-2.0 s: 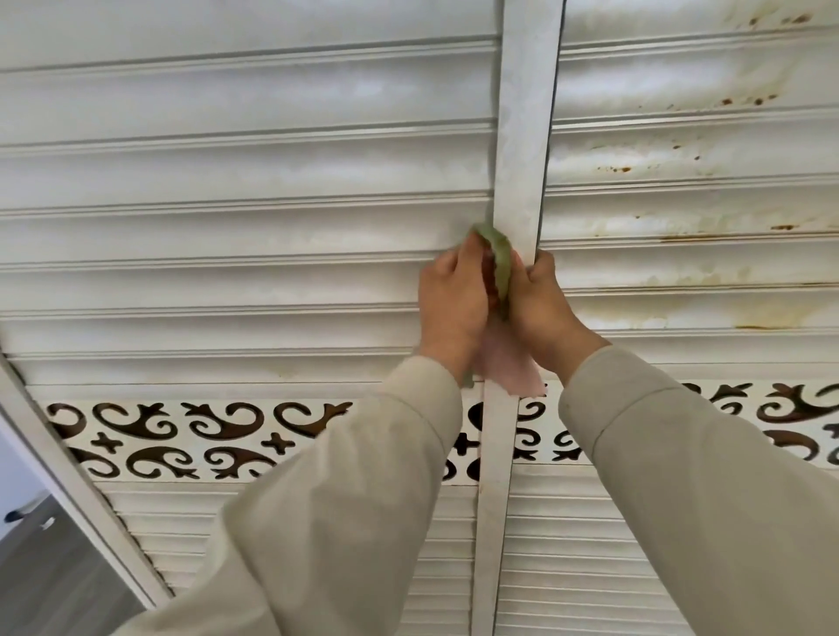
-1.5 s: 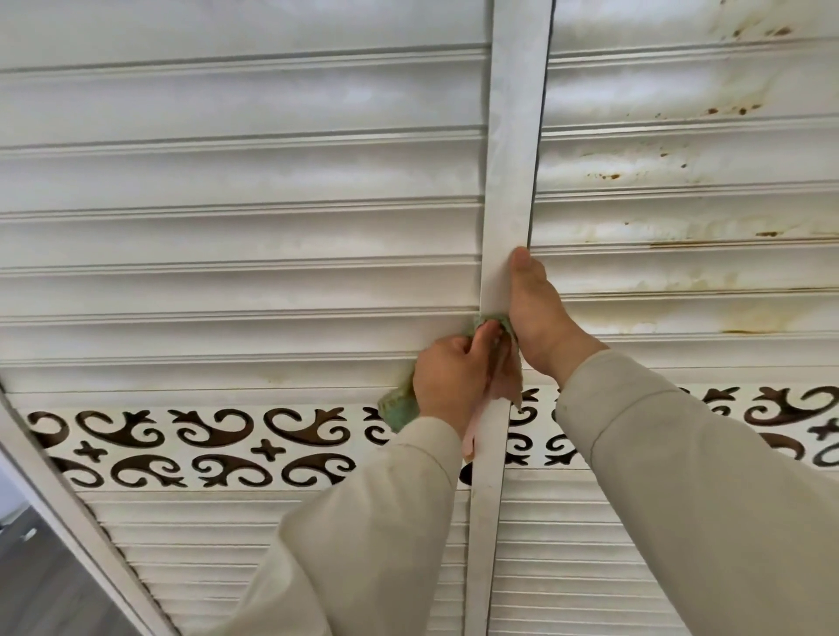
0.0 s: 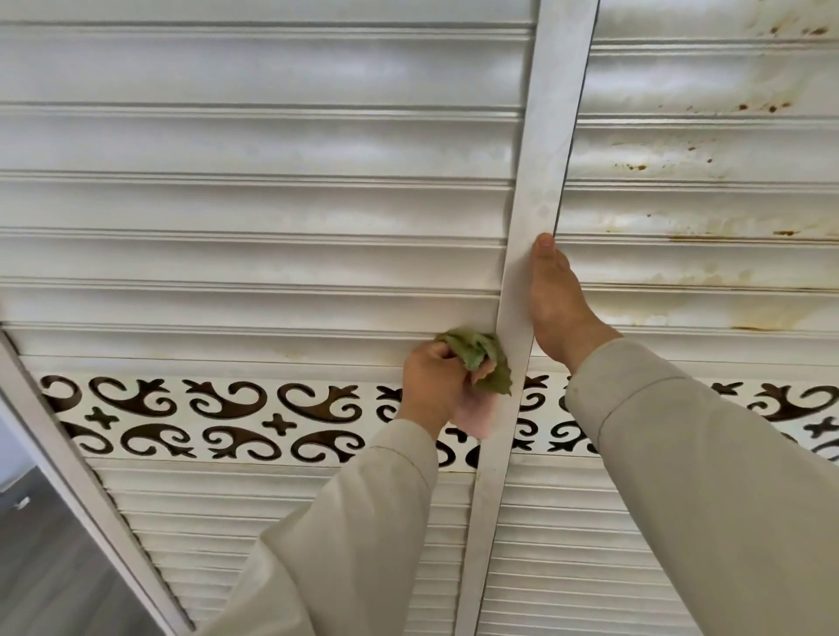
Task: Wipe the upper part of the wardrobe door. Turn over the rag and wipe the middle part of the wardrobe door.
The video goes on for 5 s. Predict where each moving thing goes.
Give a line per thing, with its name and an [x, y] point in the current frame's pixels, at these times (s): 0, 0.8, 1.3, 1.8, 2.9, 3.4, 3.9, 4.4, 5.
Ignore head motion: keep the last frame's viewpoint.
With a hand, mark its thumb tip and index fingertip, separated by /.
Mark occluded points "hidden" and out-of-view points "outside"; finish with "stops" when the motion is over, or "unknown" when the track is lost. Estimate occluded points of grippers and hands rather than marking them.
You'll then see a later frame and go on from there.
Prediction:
green and pink cleaning rag: [477, 374] [436, 365] [273, 363] [93, 361] [309, 154] outside outside outside outside
stained white slatted sliding wardrobe door: [701, 282] [701, 282] [701, 282] [701, 282] [701, 282] [701, 282] [701, 282] [729, 199] [763, 162]
left hand: [465, 366]/[476, 362] [423, 348]/[428, 355] [261, 345]/[264, 352] [78, 342]/[79, 335] outside/[376, 73] outside [828, 21]/outside outside outside
right hand: [547, 235]/[535, 242] [531, 264]/[541, 291] [317, 304]/[306, 312] [230, 291]/[231, 305] [368, 4]/[352, 97] outside outside outside outside

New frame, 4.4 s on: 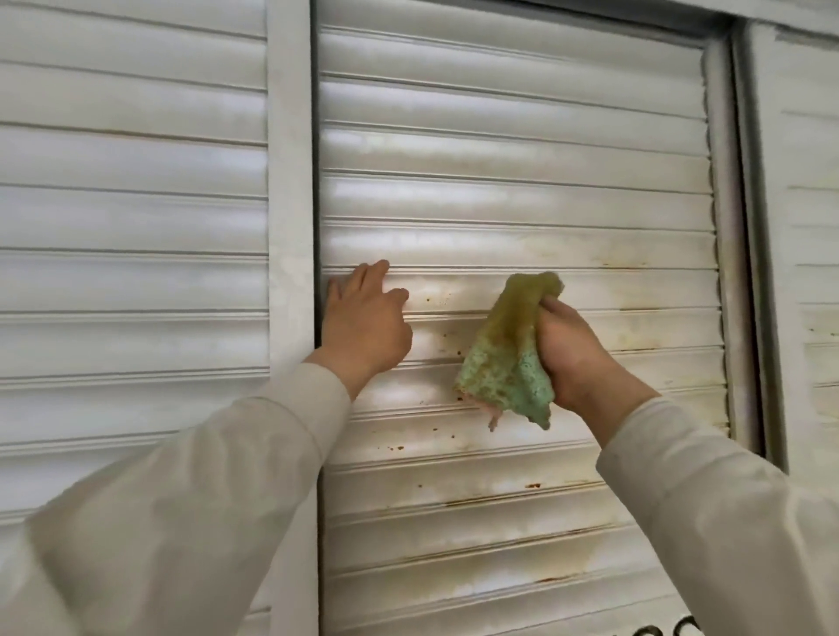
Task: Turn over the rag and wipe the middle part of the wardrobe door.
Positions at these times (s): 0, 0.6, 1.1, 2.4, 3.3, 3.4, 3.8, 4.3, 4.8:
green and pink cleaning rag: [511, 348] [510, 308] [554, 283] [485, 271] [536, 272] [530, 272] [606, 269] [558, 273] [599, 269]
stained white slatted sliding wardrobe door: [518, 433] [532, 401] [559, 390] [548, 331] [519, 392] [515, 395] [495, 380] [474, 384] [471, 372]
left hand: [396, 318]/[405, 290] [433, 329]/[460, 294] [391, 248]/[371, 264] [383, 253]/[344, 248] [488, 297]/[457, 259] [481, 297]/[447, 258] [445, 294]/[412, 257] [479, 294]/[459, 268] [473, 293]/[451, 270]
right hand: [507, 302]/[501, 306] [516, 282]/[509, 280] [528, 299]/[539, 297] [454, 290]/[450, 258] [507, 296]/[500, 262] [507, 295]/[498, 257] [584, 275]/[583, 275] [552, 283]/[540, 274] [567, 283]/[561, 275]

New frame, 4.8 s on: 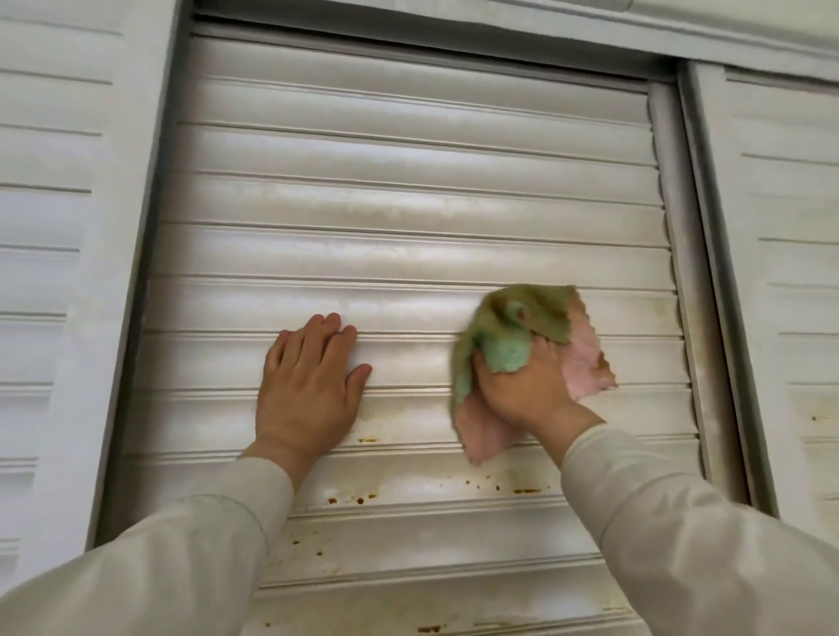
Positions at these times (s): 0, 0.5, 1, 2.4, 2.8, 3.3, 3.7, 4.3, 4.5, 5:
green and pink cleaning rag: [522, 334] [392, 284] [534, 339] [665, 379] [619, 358] [617, 353] [641, 346] [577, 355] [610, 349] [566, 342]
stained white slatted sliding wardrobe door: [419, 446] [437, 439] [414, 461] [443, 476] [438, 477] [436, 478] [434, 473] [437, 476] [458, 481] [472, 485]
left hand: [358, 363]/[341, 333] [354, 363]/[335, 324] [370, 359]/[350, 338] [467, 377]/[449, 339] [464, 375]/[445, 338] [464, 374]/[446, 339] [467, 373]/[448, 342] [451, 381]/[444, 354] [386, 367]/[381, 344] [245, 339]/[195, 321]
right hand: [479, 352]/[482, 340] [369, 301]/[368, 289] [475, 339]/[509, 335] [630, 353]/[679, 370] [601, 346]/[627, 339] [601, 336]/[626, 331] [625, 332]/[629, 333] [552, 354]/[545, 353] [583, 342]/[575, 354] [534, 333]/[548, 317]

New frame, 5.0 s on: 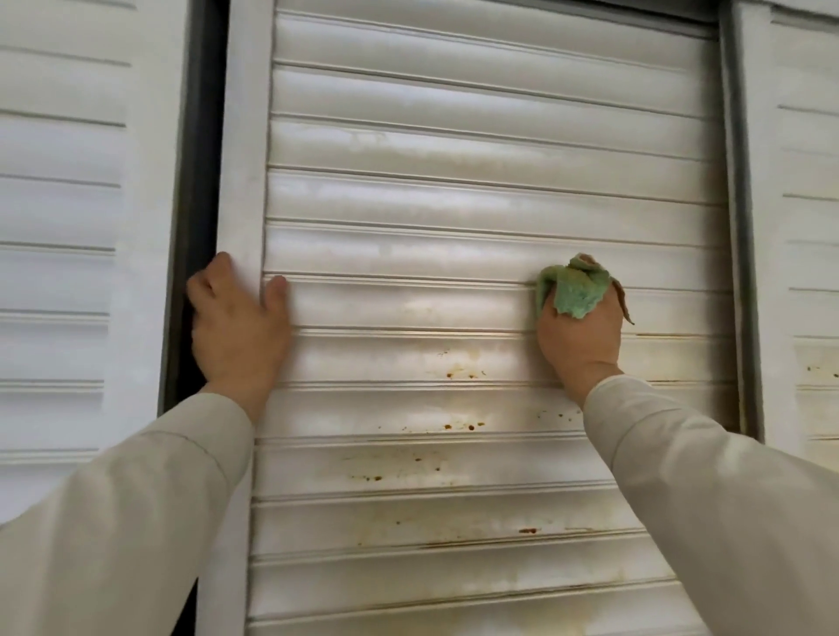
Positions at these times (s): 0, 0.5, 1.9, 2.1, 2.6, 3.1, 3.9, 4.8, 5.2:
green and pink cleaning rag: [579, 291] [377, 293] [322, 324] [375, 326] [517, 341] [457, 369] [536, 363] [440, 364] [492, 371]
stained white slatted sliding wardrobe door: [485, 420] [504, 372] [486, 401] [495, 410] [495, 450] [485, 480] [459, 438] [419, 444] [429, 430]
left hand: [274, 281]/[225, 262] [257, 297]/[246, 321] [262, 299]/[252, 323] [261, 299]/[254, 324] [309, 312]/[270, 325] [284, 341]/[270, 300] [297, 360]/[252, 331] [390, 377]/[379, 334] [391, 376]/[370, 338]
right hand: [551, 282]/[562, 268] [339, 297]/[361, 259] [287, 366]/[291, 317] [345, 381]/[366, 330] [464, 356]/[514, 328] [444, 383]/[462, 336] [538, 354]/[545, 348] [436, 359]/[444, 344] [496, 368]/[507, 349]

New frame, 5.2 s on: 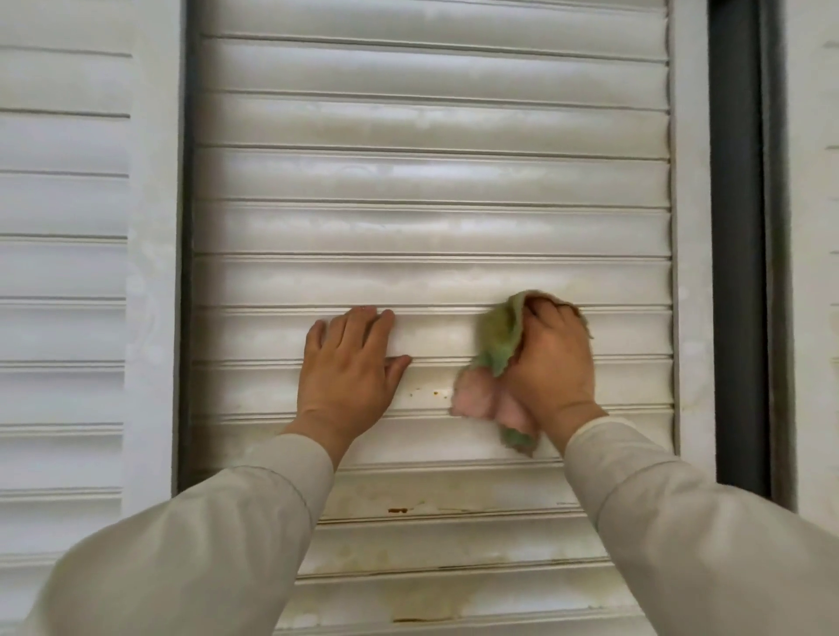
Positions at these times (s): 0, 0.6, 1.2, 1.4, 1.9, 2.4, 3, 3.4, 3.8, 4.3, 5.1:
green and pink cleaning rag: [503, 348] [633, 304] [654, 327] [650, 320] [530, 289] [666, 282] [695, 383] [619, 357] [650, 375] [680, 348] [682, 382]
stained white slatted sliding wardrobe door: [439, 407] [451, 395] [445, 396] [443, 393] [447, 394] [436, 393] [455, 400] [456, 396] [457, 396] [465, 399] [465, 404]
left hand: [401, 354]/[380, 316] [405, 353]/[387, 314] [409, 352]/[391, 313] [411, 353]/[393, 314] [412, 352]/[394, 317] [413, 353]/[395, 317] [438, 352]/[420, 320] [439, 353]/[419, 319] [438, 353]/[419, 319] [450, 354]/[430, 320] [454, 354]/[434, 320]
right hand: [507, 344]/[519, 325] [581, 311]/[670, 300] [601, 327]/[624, 331] [599, 309]/[634, 305] [465, 309]/[526, 257] [592, 306]/[634, 296] [635, 369]/[645, 382] [538, 367]/[576, 374] [582, 367]/[606, 395] [630, 345]/[640, 366] [639, 376]/[701, 355]

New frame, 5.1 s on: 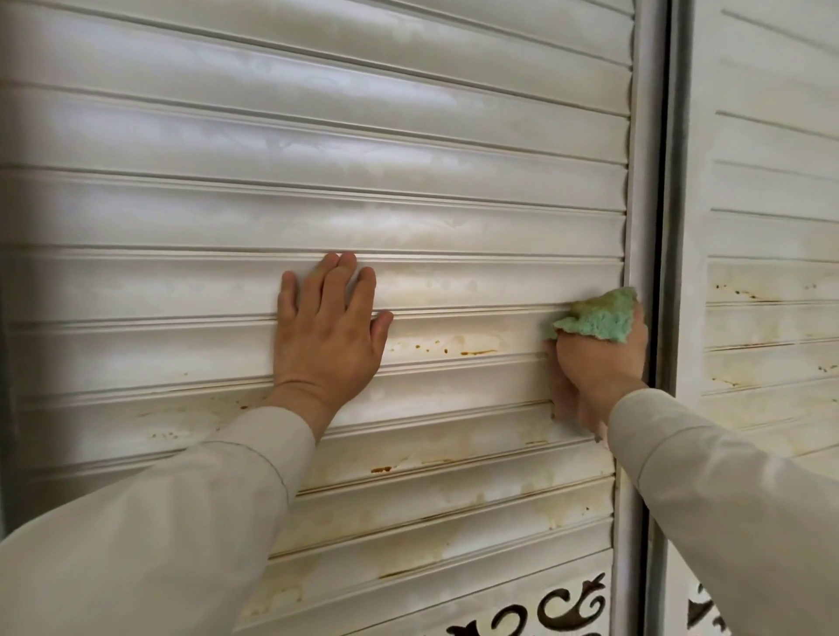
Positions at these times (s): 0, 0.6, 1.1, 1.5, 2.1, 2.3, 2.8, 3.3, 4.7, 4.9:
green and pink cleaning rag: [594, 328] [489, 341] [588, 338] [581, 330] [518, 345] [535, 338] [444, 345] [553, 346] [388, 249] [345, 305]
stained white slatted sliding wardrobe door: [393, 361] [407, 363] [428, 357] [454, 360] [438, 366] [452, 361] [522, 355] [470, 367] [484, 341] [469, 351]
left hand: [380, 306]/[357, 269] [397, 307]/[373, 270] [416, 311]/[397, 273] [437, 312]/[417, 276] [375, 304]/[372, 282] [250, 279]/[237, 254] [202, 274]/[224, 303] [204, 273]/[229, 310] [218, 278]/[234, 310] [207, 278]/[227, 308]
right hand: [559, 324]/[610, 303] [470, 347]/[467, 325] [562, 335]/[575, 330] [545, 346]/[597, 292] [507, 367]/[518, 330] [524, 345]/[534, 324] [430, 350]/[440, 322] [524, 331]/[540, 340] [282, 260]/[355, 216] [271, 348]/[287, 309]

